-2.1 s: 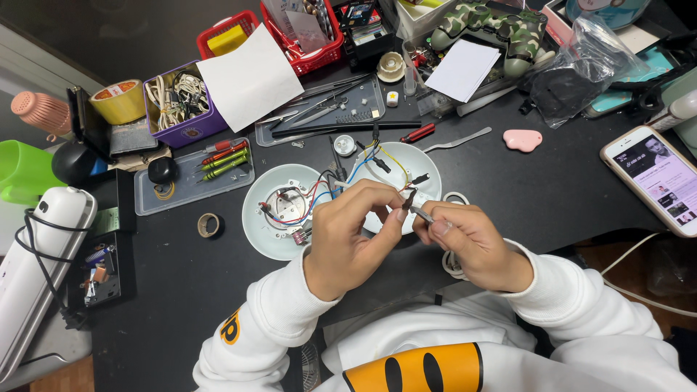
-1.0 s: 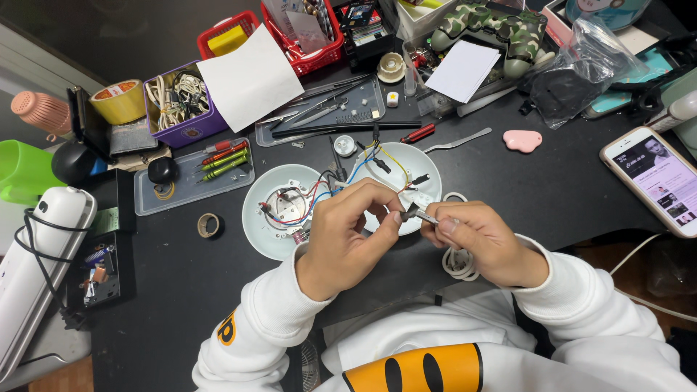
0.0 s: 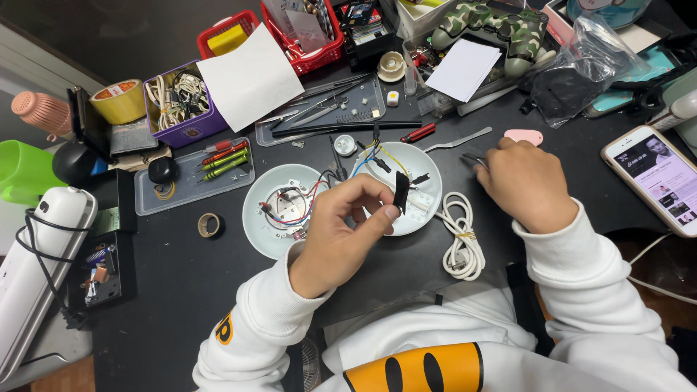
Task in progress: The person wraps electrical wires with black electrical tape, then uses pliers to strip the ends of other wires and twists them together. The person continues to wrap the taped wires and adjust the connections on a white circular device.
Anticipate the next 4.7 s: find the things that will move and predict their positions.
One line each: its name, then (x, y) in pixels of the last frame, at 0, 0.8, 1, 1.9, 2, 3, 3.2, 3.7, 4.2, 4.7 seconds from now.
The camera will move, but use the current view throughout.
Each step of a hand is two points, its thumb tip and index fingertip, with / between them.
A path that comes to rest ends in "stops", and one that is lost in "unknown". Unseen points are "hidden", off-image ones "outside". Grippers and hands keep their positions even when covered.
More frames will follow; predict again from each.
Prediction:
strip of black electrical tape: (401, 192) (417, 197) (424, 203) (429, 218) (429, 220) (469, 197) (461, 194) stops
left hand: (393, 209)/(390, 211) (411, 214)/(410, 214) (420, 219)/(421, 220) (422, 230)/(419, 235) (421, 231)/(416, 236) (334, 206)/(338, 203) (248, 163)/(245, 162) (239, 172)/(243, 168) (242, 171)/(248, 170) (250, 173)/(254, 171)
right hand: (477, 168)/(499, 171) (439, 204)/(441, 190) (429, 217)/(435, 210) (441, 220)/(443, 229) (447, 219)/(448, 227) (484, 189)/(491, 196) (476, 189)/(487, 192) (474, 179)/(484, 184) stops

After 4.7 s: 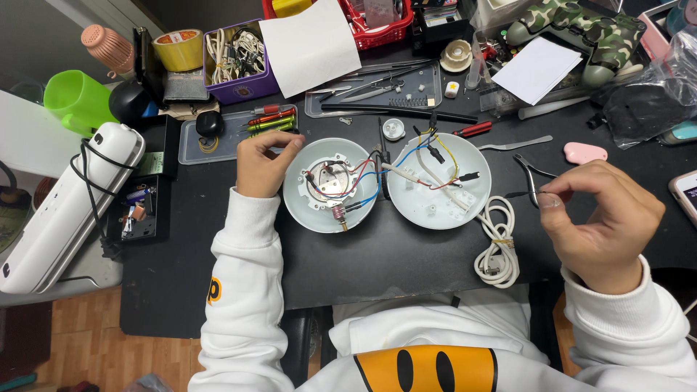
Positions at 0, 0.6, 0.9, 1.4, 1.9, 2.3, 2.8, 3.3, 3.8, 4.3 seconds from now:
strip of black electrical tape: (519, 194) (516, 195) (516, 194) (514, 187) (527, 184) (537, 185) (542, 183) (525, 164) (548, 166) (534, 154)
bundle of colored wires: (427, 154) (427, 154) (427, 154) (427, 154) (427, 154) (427, 154) (423, 146) (416, 138) (412, 137) (439, 148)
left hand: (299, 141)/(303, 140) (306, 145)/(309, 144) (307, 147)/(307, 138) (306, 147)/(300, 123) (262, 118)/(264, 101) (401, 162)/(405, 160) (482, 165)/(479, 174) (446, 161)/(449, 174) (437, 162)/(437, 173) (422, 144)/(427, 157)
right hand: (545, 185)/(554, 193) (542, 186)/(547, 192) (541, 186)/(548, 192) (539, 179)/(544, 187) (555, 177)/(562, 186) (568, 180)/(574, 185) (571, 176)/(575, 181) (548, 159)/(556, 166) (538, 157)/(556, 168) (545, 155)/(560, 166)

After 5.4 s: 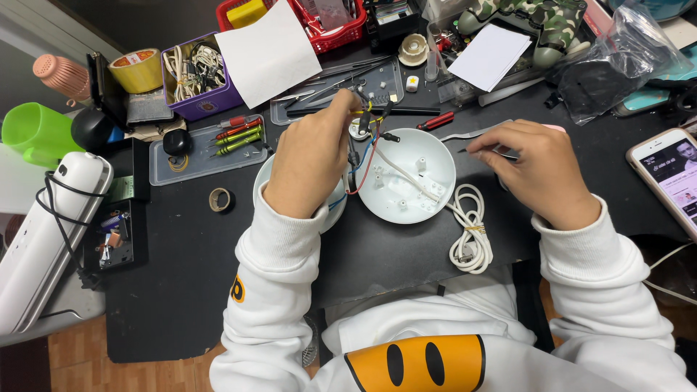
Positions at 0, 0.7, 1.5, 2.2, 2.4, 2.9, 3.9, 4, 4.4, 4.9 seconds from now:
strip of black electrical tape: (466, 150) (461, 162) (459, 170) (454, 171) (455, 167) (451, 161) stops
left hand: (339, 128)/(350, 111) (343, 131)/(349, 121) (374, 127)/(350, 136) (375, 130)/(350, 135) (376, 129)/(353, 135) (371, 137)/(354, 139) (353, 140)/(346, 140) (359, 142)/(350, 143) (368, 151)/(370, 143) (387, 142)/(375, 142)
right hand: (476, 151)/(473, 150) (472, 164)/(459, 160) (468, 166)/(462, 168) (459, 167)/(458, 173) (460, 169)/(454, 168) (470, 148)/(451, 148) (396, 122)/(390, 127) (399, 124)/(396, 128) (402, 126)/(406, 126) (406, 121)/(407, 122)

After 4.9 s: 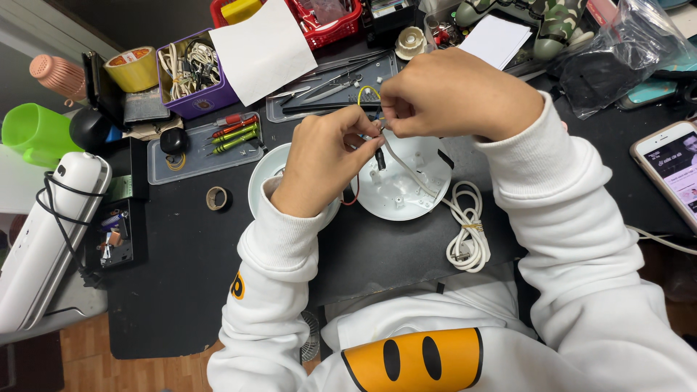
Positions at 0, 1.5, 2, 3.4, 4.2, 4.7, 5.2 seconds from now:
left hand: (381, 141)/(370, 141) (382, 140)/(373, 130) (373, 134)/(366, 120) (375, 119)/(367, 112) (374, 122)/(374, 113) (376, 117)/(369, 103) (373, 127)/(376, 106)
right hand: (402, 119)/(403, 119) (391, 108)/(389, 109) (389, 117)/(400, 117) (390, 119)/(394, 119) (390, 112)/(395, 113) (383, 106)/(394, 107) (384, 110)/(403, 110)

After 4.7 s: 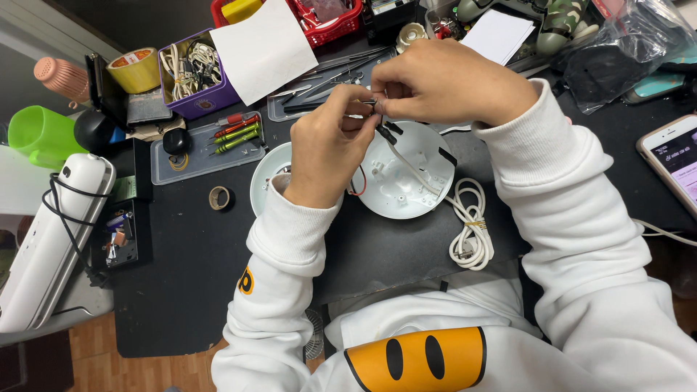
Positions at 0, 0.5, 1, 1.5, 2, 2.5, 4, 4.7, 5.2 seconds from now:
left hand: (377, 115)/(370, 101) (373, 125)/(376, 104) (376, 124)/(348, 85) (376, 122)/(339, 86) (377, 124)/(344, 88) (382, 130)/(382, 121) (377, 134)/(376, 135) (379, 131)/(373, 135) (385, 135)/(381, 133)
right hand: (384, 104)/(395, 105) (385, 108)/(404, 108) (386, 114)/(387, 111) (382, 116)/(389, 110) (386, 116)/(388, 112) (388, 112)/(395, 109) (385, 116)/(377, 118) (390, 118)/(392, 114) (394, 116)/(399, 119)

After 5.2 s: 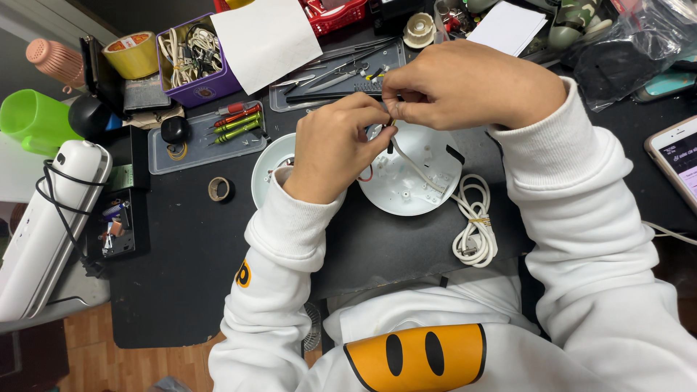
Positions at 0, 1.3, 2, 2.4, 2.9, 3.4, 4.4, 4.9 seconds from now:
bundle of colored wires: (389, 119) (397, 125) (401, 135) stops
left hand: (392, 128)/(388, 126) (400, 137)/(398, 133) (389, 141)/(389, 140) (398, 132)/(389, 136) (399, 135)/(386, 134) (388, 139)/(385, 137) (395, 131)/(395, 135) (396, 130)/(394, 137)
right hand: (403, 108)/(407, 112) (410, 116)/(411, 115) (408, 135)/(408, 140) (412, 118)/(410, 119) (403, 125)/(409, 124) (405, 132)/(405, 125) (410, 115)/(418, 132) (408, 115)/(423, 134)

